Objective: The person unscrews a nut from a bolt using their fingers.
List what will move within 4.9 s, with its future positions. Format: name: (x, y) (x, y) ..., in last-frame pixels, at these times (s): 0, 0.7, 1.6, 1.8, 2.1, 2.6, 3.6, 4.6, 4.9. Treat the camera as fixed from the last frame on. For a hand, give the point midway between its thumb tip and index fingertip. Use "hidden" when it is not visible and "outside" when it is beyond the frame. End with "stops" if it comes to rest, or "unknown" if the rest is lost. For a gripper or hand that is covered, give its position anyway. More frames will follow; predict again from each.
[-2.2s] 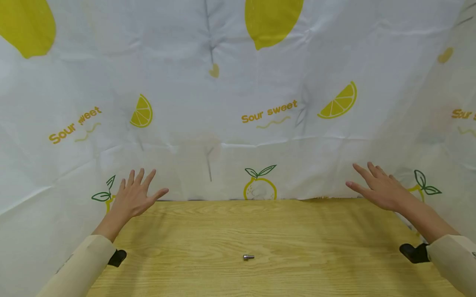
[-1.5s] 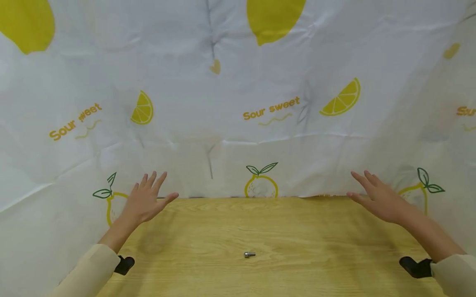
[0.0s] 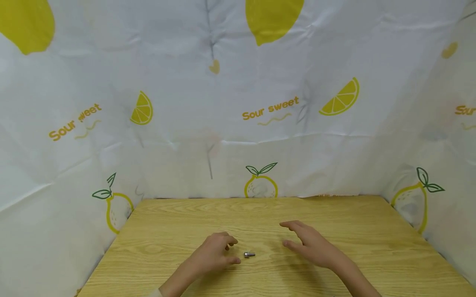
silver metal bolt: (249, 255) (249, 255) (254, 238) (254, 228) (257, 220) (256, 219) (258, 217) stops
small silver nut: (248, 255) (248, 255) (251, 238) (252, 228) (255, 220) (256, 219) (258, 217) stops
left hand: (245, 256) (254, 260) (257, 243) (259, 233) (261, 225) (264, 222) stops
right hand: (286, 232) (281, 231) (282, 219) (280, 215) (271, 212) (263, 220) stops

